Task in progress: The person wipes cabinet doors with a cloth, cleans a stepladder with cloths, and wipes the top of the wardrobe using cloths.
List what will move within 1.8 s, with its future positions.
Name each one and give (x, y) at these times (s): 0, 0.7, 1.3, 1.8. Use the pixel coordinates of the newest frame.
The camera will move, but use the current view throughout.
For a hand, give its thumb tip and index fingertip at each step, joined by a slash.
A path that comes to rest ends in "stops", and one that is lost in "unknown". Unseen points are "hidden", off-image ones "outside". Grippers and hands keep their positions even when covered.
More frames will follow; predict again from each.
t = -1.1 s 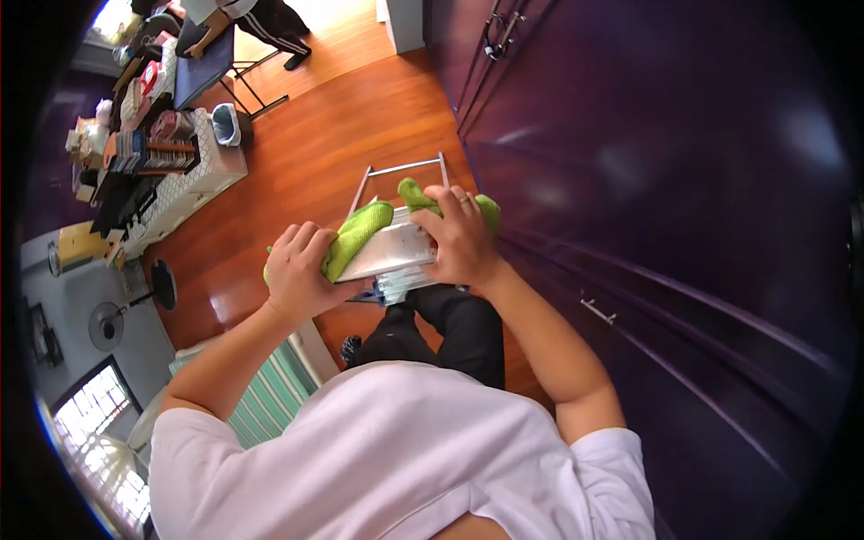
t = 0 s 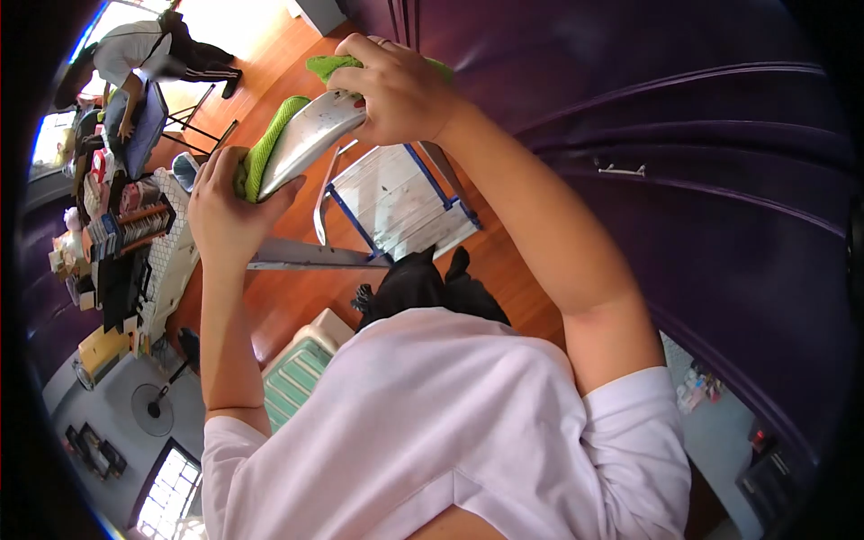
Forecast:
green cloth: (267, 146) (262, 156) (255, 168) (230, 223)
green cloth: (337, 65) (341, 67) (337, 72) (415, 90)
left hand: (291, 182)/(253, 164) (293, 188)/(245, 175) (292, 194)/(238, 190) (242, 237)/(212, 243)
right hand: (353, 117)/(336, 89) (350, 117)/(339, 87) (342, 111)/(334, 77) (381, 114)/(397, 93)

